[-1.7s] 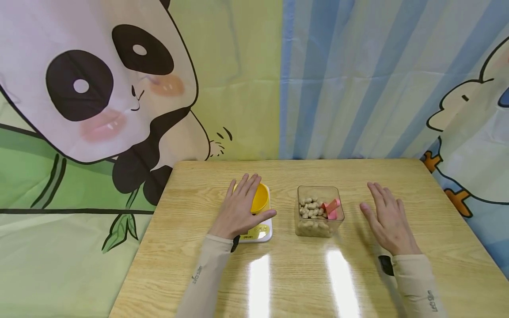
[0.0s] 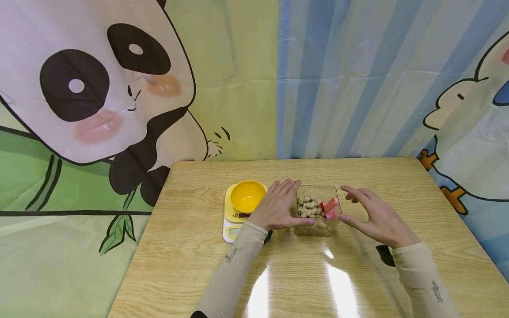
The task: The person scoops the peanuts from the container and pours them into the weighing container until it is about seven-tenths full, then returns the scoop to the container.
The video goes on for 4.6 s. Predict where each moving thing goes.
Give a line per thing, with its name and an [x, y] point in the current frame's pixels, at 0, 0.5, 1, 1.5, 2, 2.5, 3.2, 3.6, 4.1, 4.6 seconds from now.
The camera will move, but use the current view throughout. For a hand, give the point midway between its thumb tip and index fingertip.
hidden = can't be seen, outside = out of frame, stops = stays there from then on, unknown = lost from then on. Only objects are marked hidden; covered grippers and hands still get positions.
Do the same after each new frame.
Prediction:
pink plastic scoop: [329, 208] [329, 207] [328, 207] [326, 207] [328, 205] [330, 203] [329, 203] [327, 201] [323, 201] [320, 199]
right hand: [341, 202] [331, 207] [327, 208] [328, 213] [328, 211] [333, 205] [339, 202] [338, 199] [332, 200] [329, 199]

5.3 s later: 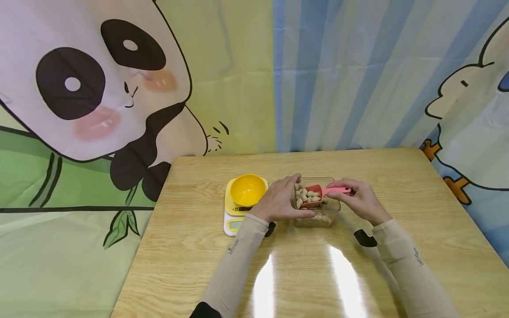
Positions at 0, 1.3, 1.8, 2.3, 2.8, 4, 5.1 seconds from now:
pink plastic scoop: [319, 193] [322, 193] [322, 193] [324, 193] [325, 192] [328, 182] [306, 153]
scoopful of peanuts: [307, 195] [308, 194] [309, 194] [310, 193] [310, 193] [315, 184] [293, 156]
left hand: [306, 193] [305, 193] [296, 192] [267, 186] [246, 189] stops
right hand: [326, 193] [333, 193] [334, 193] [335, 192] [336, 192] [341, 182] [318, 151]

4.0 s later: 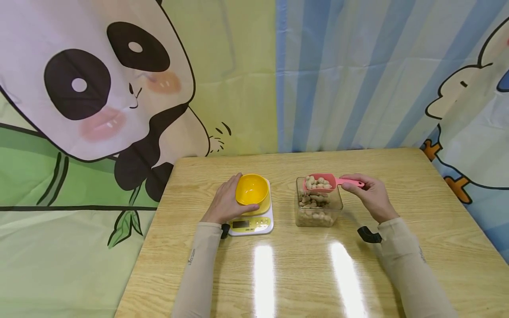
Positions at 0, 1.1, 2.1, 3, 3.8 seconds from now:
pink plastic scoop: [330, 182] [308, 153] [278, 166] [272, 172] [272, 174]
scoopful of peanuts: [317, 184] [295, 156] [268, 170] [258, 184] [250, 192]
right hand: [343, 182] [320, 151] [286, 163] [277, 168] [277, 169]

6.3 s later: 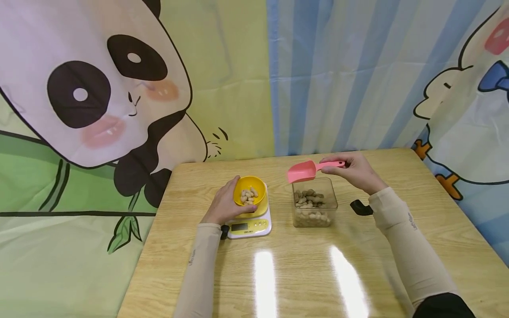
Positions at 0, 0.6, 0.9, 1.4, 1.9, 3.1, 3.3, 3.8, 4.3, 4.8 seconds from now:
pink plastic scoop: [310, 170] [326, 180] [329, 181] [329, 182] [328, 183] [318, 190] stops
right hand: [322, 166] [338, 178] [342, 178] [341, 179] [339, 180] [325, 189] stops

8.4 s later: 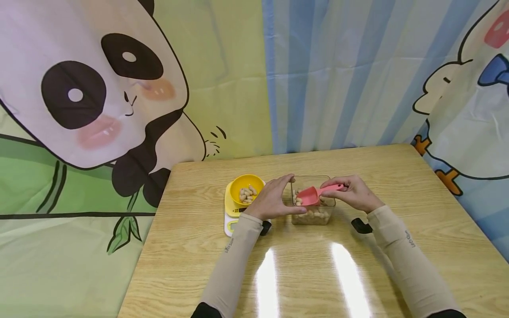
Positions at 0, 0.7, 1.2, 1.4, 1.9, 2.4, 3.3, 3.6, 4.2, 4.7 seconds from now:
pink plastic scoop: [314, 194] [313, 189] [312, 190] [311, 191] [315, 190] [317, 187] [323, 182] [322, 175] [304, 160] [299, 153]
single peanut: hidden hidden hidden [296, 200] [295, 194] [295, 189] [317, 184] [314, 177] [297, 162] [291, 155]
left hand: [300, 192] [300, 193] [300, 192] [300, 193] [299, 192] [288, 186] [245, 189] stops
right hand: [323, 192] [322, 187] [320, 187] [320, 189] [325, 187] [328, 186] [335, 181] [333, 174] [316, 158] [309, 150]

